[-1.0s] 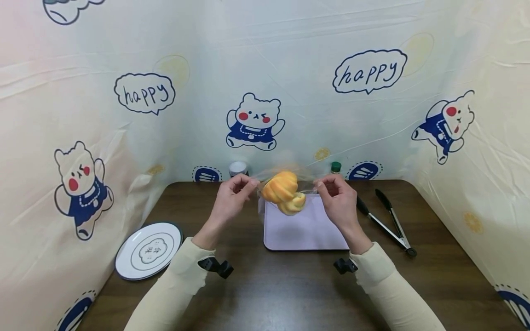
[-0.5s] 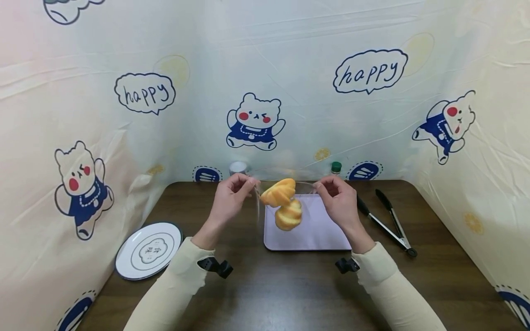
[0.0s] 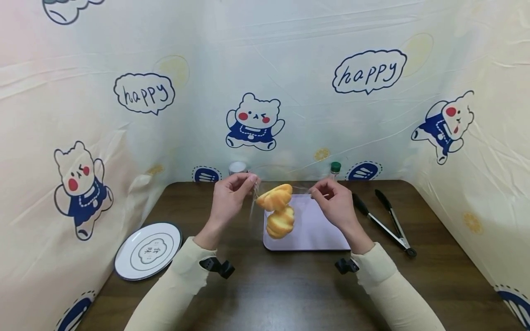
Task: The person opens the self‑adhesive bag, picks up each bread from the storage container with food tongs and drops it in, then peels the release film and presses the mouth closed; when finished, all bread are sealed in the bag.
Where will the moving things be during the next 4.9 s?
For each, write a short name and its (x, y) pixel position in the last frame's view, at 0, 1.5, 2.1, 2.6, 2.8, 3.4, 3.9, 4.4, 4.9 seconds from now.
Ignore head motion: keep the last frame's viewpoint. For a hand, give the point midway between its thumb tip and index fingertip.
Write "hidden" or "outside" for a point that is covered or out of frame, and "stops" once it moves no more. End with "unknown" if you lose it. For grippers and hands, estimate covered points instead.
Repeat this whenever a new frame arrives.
clear plastic bag of bread: (280, 210) (271, 222) stops
left hand: (249, 177) (263, 188) (265, 191) stops
right hand: (304, 190) (263, 188) (264, 189) (265, 188) (265, 189) (269, 187) stops

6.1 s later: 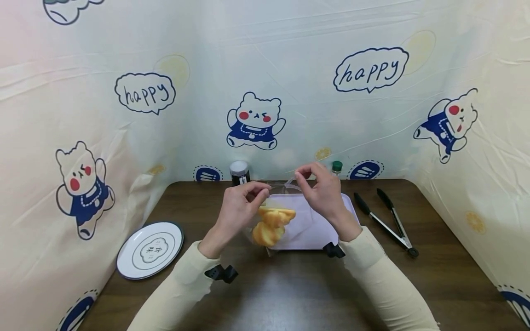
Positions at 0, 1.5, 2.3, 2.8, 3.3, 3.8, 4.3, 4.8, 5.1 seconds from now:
clear plastic bag of bread: (276, 221) (271, 212) (260, 212) (261, 211) (257, 212) (257, 214) (258, 214) (261, 214) (262, 213)
thin translucent release film strip: (289, 185) (341, 169) (369, 178) (382, 207) (379, 232) (378, 237) (380, 238) (380, 233) (380, 233)
left hand: (262, 191) (240, 180) (239, 177) (235, 176) (238, 178) (239, 179) (240, 180) stops
right hand: (289, 175) (369, 156) (391, 156) (390, 177) (377, 203) (377, 207) (381, 200) (346, 189) (312, 203)

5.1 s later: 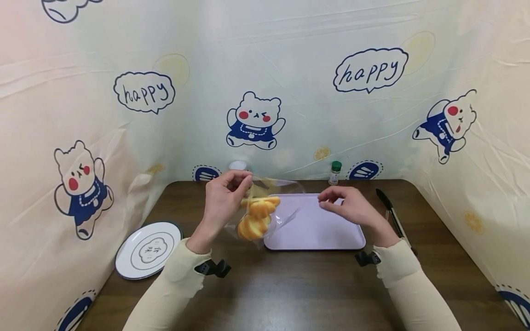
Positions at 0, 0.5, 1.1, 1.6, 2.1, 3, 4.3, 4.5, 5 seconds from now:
clear plastic bag of bread: (263, 213) (264, 210) (273, 208) (281, 206) (282, 211) (282, 213) (296, 212) (298, 214) (298, 225)
left hand: (244, 178) (248, 178) (246, 181) (242, 184) (241, 185) (237, 191) (261, 200) (271, 197) (289, 200)
right hand: (312, 203) (288, 210) (297, 192) (307, 184) (309, 184) (311, 190) (302, 186) (300, 188) (292, 195)

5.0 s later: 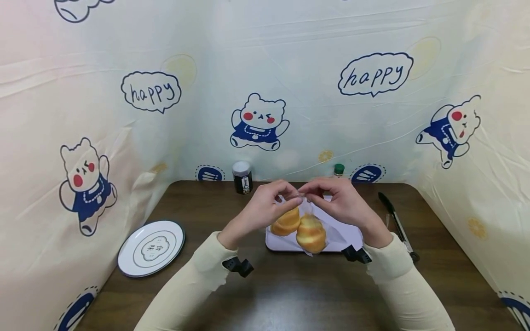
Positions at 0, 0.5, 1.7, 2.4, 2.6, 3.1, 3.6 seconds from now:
clear plastic bag of bread: (301, 225) (302, 225) (306, 213) (283, 211) (277, 216) (256, 223) (238, 227)
left hand: (293, 201) (283, 205) (260, 212) (247, 192) (243, 190) (228, 194) (211, 203)
right hand: (296, 196) (302, 194) (318, 182) (309, 189) (306, 189) (309, 188) (315, 186)

